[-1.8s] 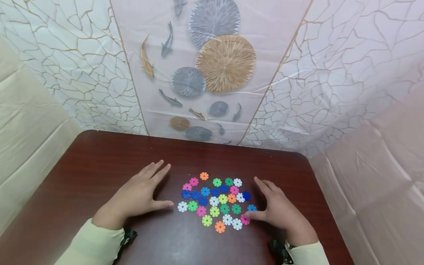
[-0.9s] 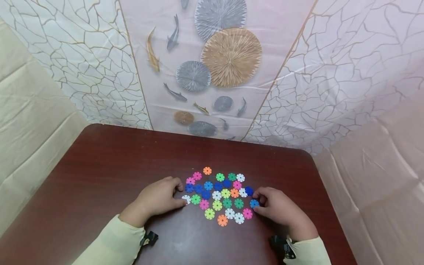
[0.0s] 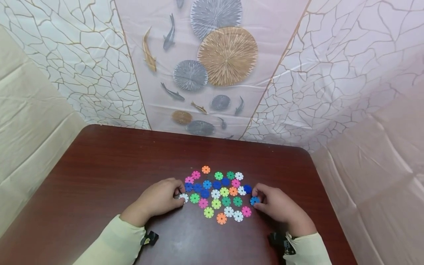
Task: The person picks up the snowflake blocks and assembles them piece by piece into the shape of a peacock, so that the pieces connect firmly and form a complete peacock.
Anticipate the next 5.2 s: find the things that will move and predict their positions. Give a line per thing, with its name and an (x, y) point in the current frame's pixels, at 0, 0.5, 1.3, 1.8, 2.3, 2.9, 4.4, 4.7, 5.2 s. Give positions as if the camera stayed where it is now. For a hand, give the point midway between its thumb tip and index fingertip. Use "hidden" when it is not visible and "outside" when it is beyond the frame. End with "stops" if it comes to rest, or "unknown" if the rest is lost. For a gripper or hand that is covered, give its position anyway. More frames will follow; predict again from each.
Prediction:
white snowflake block: (184, 198) (182, 198) (211, 186) (215, 185) (215, 187) (211, 185) stops
light blue snowflake block: (255, 201) (251, 198) (228, 182) (223, 185) (222, 188) (218, 186) stops
orange snowflake block: (221, 219) (221, 219) (221, 219) (221, 219) (221, 219) (221, 219) (222, 216) (222, 217) (218, 206)
left hand: (189, 197) (189, 198) (216, 185) (220, 185) (220, 188) (218, 183) (213, 180) (214, 181) (216, 184)
right hand: (257, 201) (254, 196) (234, 181) (230, 184) (228, 187) (226, 185) (224, 217) (224, 216) (221, 205)

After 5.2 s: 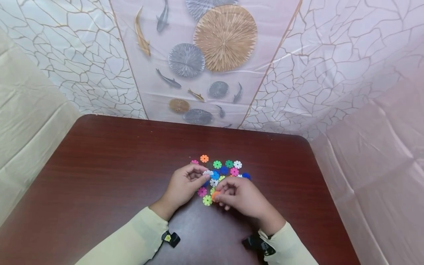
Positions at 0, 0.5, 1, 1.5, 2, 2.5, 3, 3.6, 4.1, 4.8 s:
white snowflake block: (207, 174) (210, 177) (213, 180) (213, 177) (209, 173) (208, 173) (210, 174) (213, 177) (215, 180) (215, 181)
orange snowflake block: (216, 196) (222, 178) (221, 180) (220, 179) (217, 172) (217, 173) (218, 174) (221, 180) hidden hidden
pink snowflake block: (244, 199) (244, 199) (244, 199) (244, 199) (244, 199) (246, 200) (238, 178) (223, 177) (223, 180) (222, 181)
left hand: (214, 173) (217, 177) (220, 181) (220, 179) (215, 175) (215, 175) (216, 175) (221, 178) (222, 181) (222, 181)
right hand: (220, 194) (229, 177) (227, 179) (228, 177) (253, 192) (252, 198) (242, 177) (230, 174) (228, 176) (227, 177)

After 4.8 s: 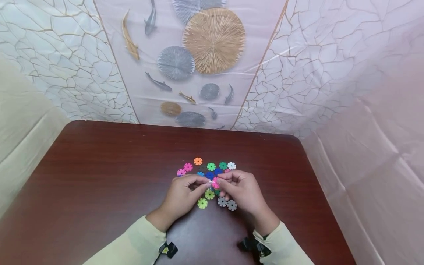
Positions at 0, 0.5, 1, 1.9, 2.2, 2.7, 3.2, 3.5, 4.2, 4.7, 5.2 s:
white snowflake block: (209, 183) (204, 177) (203, 177) (204, 177) (205, 177) (204, 176) (203, 175) stops
pink snowflake block: (215, 183) (213, 176) (211, 175) (212, 176) (213, 175) hidden hidden hidden (209, 171) stops
white snowflake block: (232, 205) (232, 205) (231, 204) (229, 197) (228, 178) (214, 175) (214, 179) (211, 179) (204, 169) stops
left hand: (216, 183) (211, 178) (210, 177) (211, 178) (212, 178) (212, 177) (213, 181) (213, 180) (206, 174) stops
right hand: (221, 179) (234, 172) (239, 200) (235, 195) (234, 177) (220, 174) (218, 178) (216, 176) (235, 190) stops

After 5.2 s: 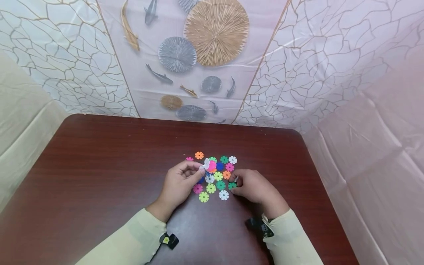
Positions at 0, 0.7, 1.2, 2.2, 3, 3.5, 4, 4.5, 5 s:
orange snowflake block: (213, 171) hidden hidden (213, 169) hidden hidden hidden (205, 162) (204, 162)
pink snowflake block: (212, 166) (216, 170) (215, 168) (212, 164) hidden hidden (212, 166) (200, 161) (197, 162)
white snowflake block: (207, 163) (212, 167) (212, 168) (206, 162) hidden hidden (207, 163) (194, 162) (192, 164)
dark green snowflake block: (232, 185) (224, 165) (217, 166) (222, 161) (211, 169) (210, 171) (201, 165) (190, 167) (189, 169)
left hand: (209, 169) (212, 173) (212, 173) (208, 169) (213, 174) (213, 177) (206, 165) (204, 161) (204, 165)
right hand: (234, 186) (229, 169) (223, 166) (227, 161) (217, 171) (214, 174) (236, 157) (237, 178) (233, 172)

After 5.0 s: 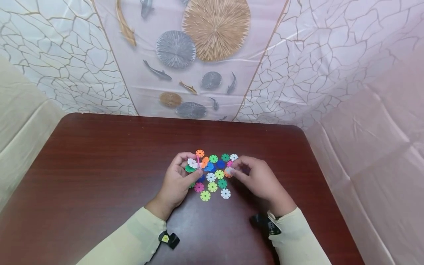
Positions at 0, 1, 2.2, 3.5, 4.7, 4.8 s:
light blue snowflake block: (209, 167) (212, 169) (211, 169) (213, 172) (218, 178) (217, 178)
orange snowflake block: (205, 161) (208, 163) (207, 163) (211, 166) (216, 171) (215, 172)
pink snowflake block: (198, 161) (203, 162) (201, 161) (206, 165) (212, 169) (211, 169)
white snowflake block: (193, 163) (197, 164) (196, 163) (200, 165) (206, 170) (205, 170)
dark green snowflake block: (189, 169) (194, 169) (193, 167) (196, 169) (200, 172) (200, 173)
white snowflake block: (229, 171) (220, 166) (218, 167) (220, 171) (224, 176) (223, 176)
dark blue snowflake block: hidden hidden hidden (238, 172) (221, 165) (221, 165)
left hand: (205, 163) (208, 164) (207, 163) (210, 166) (215, 170) (214, 170)
right hand: (235, 171) (227, 163) (227, 163) (245, 169) (229, 166) (228, 166)

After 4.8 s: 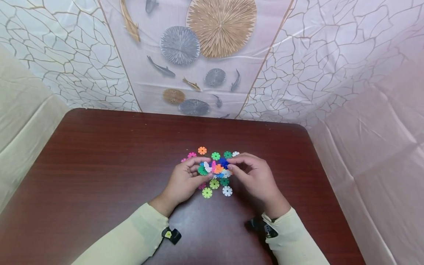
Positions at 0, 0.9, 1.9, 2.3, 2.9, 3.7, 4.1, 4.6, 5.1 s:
light blue snowflake block: (219, 176) (219, 177) (205, 166) (207, 168) (211, 173) (210, 173) hidden hidden hidden
orange snowflake block: (218, 169) (217, 171) (209, 159) (211, 163) (215, 169) (215, 171) (209, 163) (210, 164) (211, 166)
pink snowflake block: (213, 167) (212, 168) (206, 154) (211, 157) (216, 164) (215, 165) (209, 158) (210, 159) (212, 160)
white snowflake block: (207, 167) (206, 169) (200, 154) (205, 157) (210, 161) (210, 162) (204, 154) (206, 155) (208, 156)
dark green snowflake block: (202, 170) (201, 172) (193, 156) (198, 157) (204, 159) (204, 160) (198, 154) (200, 155) (202, 156)
white snowflake block: (226, 174) (226, 176) (213, 164) (213, 171) hidden hidden hidden hidden hidden
dark blue snowflake block: (223, 163) (221, 164) (216, 156) (220, 162) (223, 170) (223, 172) (217, 164) stops
white snowflake block: (227, 191) (227, 191) (226, 190) (224, 173) (225, 160) (221, 162) (216, 154) (218, 155) (220, 158)
dark green snowflake block: (225, 182) (225, 182) (225, 182) (225, 182) (225, 182) (225, 182) (225, 182) (224, 180) (229, 156)
left hand: (217, 168) (217, 169) (204, 160) (207, 162) (211, 165) (210, 166) (206, 159) stops
right hand: (231, 164) (230, 165) (232, 192) (229, 174) (232, 159) (228, 161) (230, 179) (228, 181) (236, 158)

